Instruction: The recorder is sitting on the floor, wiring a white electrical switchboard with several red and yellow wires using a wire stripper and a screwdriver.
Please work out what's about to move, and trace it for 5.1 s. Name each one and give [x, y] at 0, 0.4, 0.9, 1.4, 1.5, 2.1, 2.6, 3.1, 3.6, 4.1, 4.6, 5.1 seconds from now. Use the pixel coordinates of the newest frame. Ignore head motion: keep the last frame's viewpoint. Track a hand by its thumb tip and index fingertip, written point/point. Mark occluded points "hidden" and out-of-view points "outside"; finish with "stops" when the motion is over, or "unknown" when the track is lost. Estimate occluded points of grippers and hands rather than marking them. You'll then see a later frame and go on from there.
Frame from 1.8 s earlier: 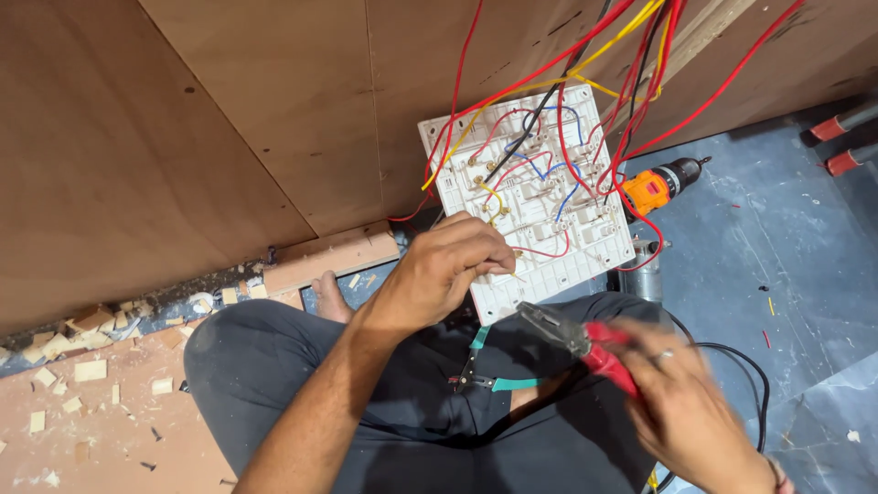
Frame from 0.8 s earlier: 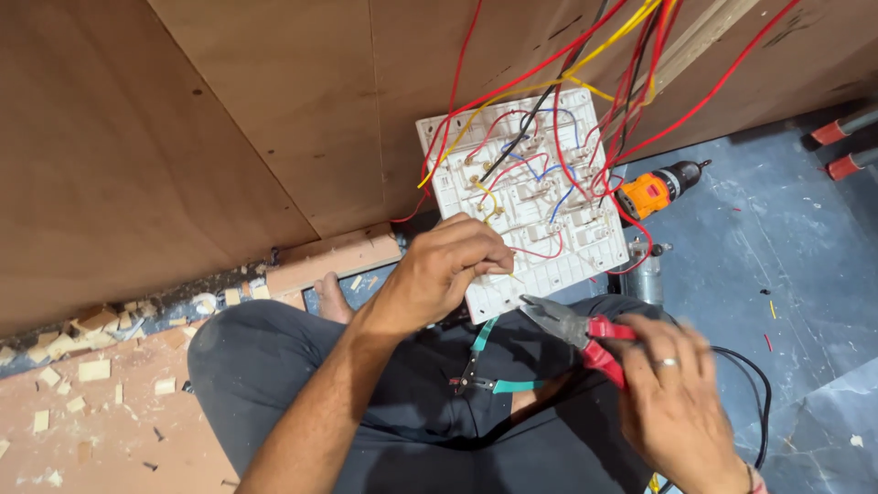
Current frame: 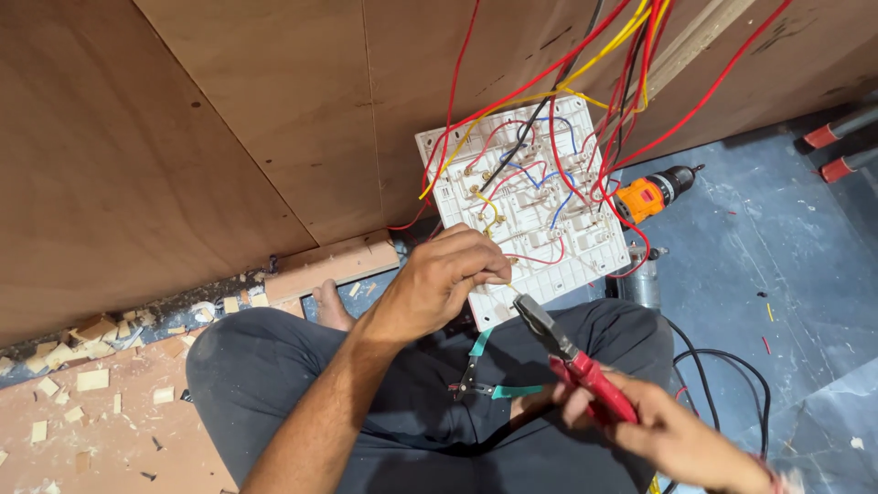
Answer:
red-handled pliers: [573, 361] [589, 328] [572, 363] [587, 330] [585, 331] [587, 331] [581, 330] [585, 332] [569, 353] [501, 401] [488, 391] [486, 383]
short yellow jumper wire: [491, 221] [492, 221] [493, 220] [491, 221] [491, 220] [490, 219] [490, 221] [484, 220] [484, 222] [482, 224] [485, 224] [478, 233]
left hand: [486, 274]/[503, 268] [488, 275]/[501, 268] [484, 275]/[503, 268] [489, 276]/[502, 270] [489, 276]/[501, 270] [489, 276]/[500, 270] [487, 277]/[500, 272] [484, 274]/[494, 268] [480, 278]/[495, 272] [484, 277]/[493, 268] [478, 272]/[482, 265] [467, 273]/[466, 264]
right hand: [613, 409]/[595, 372] [633, 359]/[634, 340] [614, 416]/[587, 366] [627, 363]/[626, 341] [626, 365]/[627, 343] [612, 378]/[612, 348] [616, 368]/[617, 346] [611, 380]/[606, 341] [597, 397]/[585, 365] [541, 428]/[532, 403] [507, 377]/[511, 356] [522, 301]/[507, 288]

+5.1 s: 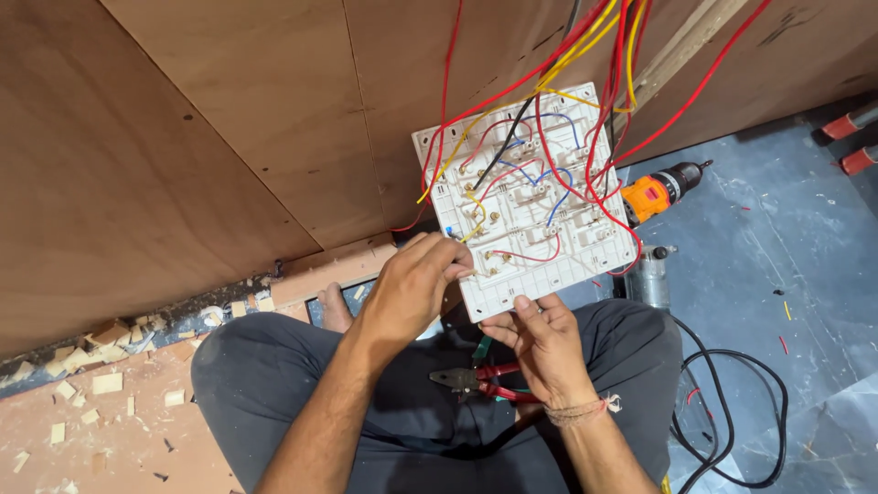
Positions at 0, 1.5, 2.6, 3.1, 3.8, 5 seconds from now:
long red wire: [638, 243] [638, 243] [638, 243] [622, 250] [710, 265] [541, 298]
left hand: [464, 270]/[462, 260] [461, 279]/[478, 252] stops
right hand: [522, 297]/[507, 284] [520, 297]/[508, 284] [567, 311]/[571, 299] [600, 299]/[615, 288] [645, 333]/[651, 324] [536, 323]/[531, 309]

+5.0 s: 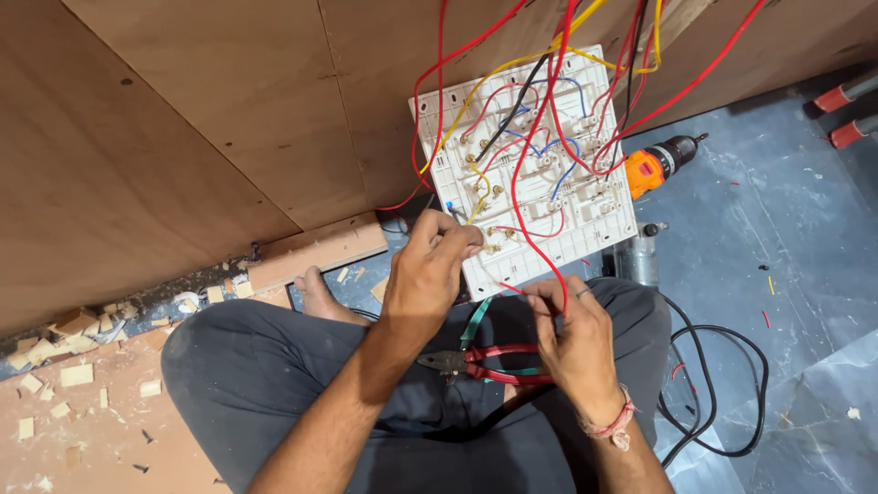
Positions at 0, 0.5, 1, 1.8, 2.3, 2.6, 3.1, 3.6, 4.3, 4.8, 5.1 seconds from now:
long red wire: [558, 277] [600, 277] [594, 267] [581, 271] [593, 276] [583, 274] [594, 274] [610, 273] [627, 250] stops
yellow screwdriver: hidden hidden hidden hidden hidden hidden hidden hidden hidden [665, 361] [587, 276]
left hand: [470, 247]/[477, 236] [476, 244]/[479, 234] [480, 245]/[480, 235] [479, 245]/[478, 236] [476, 244]/[477, 237] [474, 243]/[478, 236] [482, 247]/[485, 239] stops
right hand: [538, 302]/[533, 288] [534, 297]/[535, 295] [523, 285]/[528, 289] [522, 284]/[532, 290] [517, 275]/[525, 279] [512, 274]/[520, 281] [517, 272]/[522, 276] [511, 289]/[523, 271] [659, 441]/[669, 436] [655, 361]/[742, 364] [575, 280]/[631, 264]

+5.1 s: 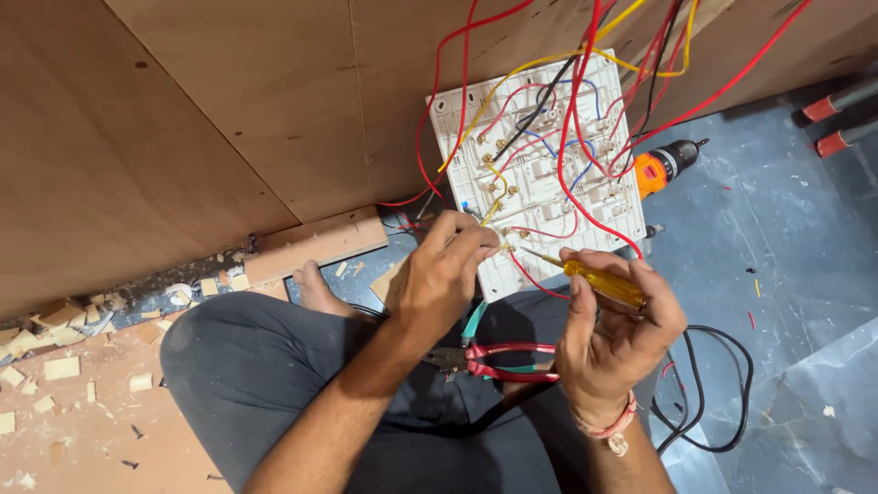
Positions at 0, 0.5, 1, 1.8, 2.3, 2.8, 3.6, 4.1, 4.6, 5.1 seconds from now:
yellow screwdriver: [590, 277] [577, 271] [574, 272] [561, 267] stops
right hand: [577, 281]/[636, 266] [569, 276]/[617, 252] [566, 274]/[614, 250] [540, 267]/[592, 237] [545, 264]/[588, 238] [540, 273]/[579, 243] [545, 274]/[587, 243] [547, 275]/[584, 243] [551, 273]/[576, 244] [545, 270]/[572, 251]

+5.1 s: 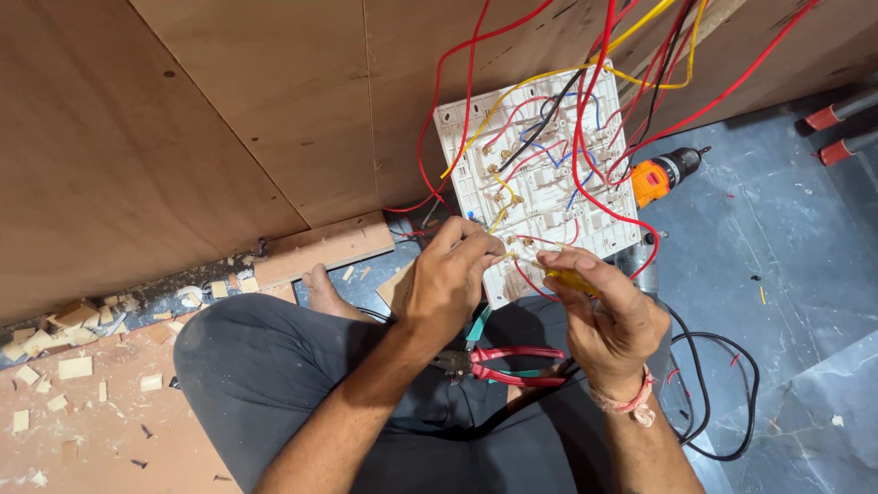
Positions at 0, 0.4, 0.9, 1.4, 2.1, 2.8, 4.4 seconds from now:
white switchboard: [538, 184] [538, 184] [538, 184] [538, 184] [538, 184] [544, 200] [611, 218]
short yellow jumper wire: [494, 224] [498, 229] [536, 230] stops
yellow screwdriver: [564, 277] [584, 270] [818, 376] hidden hidden hidden hidden
left hand: [494, 256]/[497, 252] [498, 261]/[503, 256] [477, 244]/[481, 226] [405, 209]/[386, 188] [459, 305]/[452, 285] [501, 280]/[493, 273] [521, 216]/[513, 244]
right hand: [554, 275]/[580, 256] [560, 271]/[610, 246] [796, 371]/[819, 368] [671, 425]/[680, 415] outside outside outside

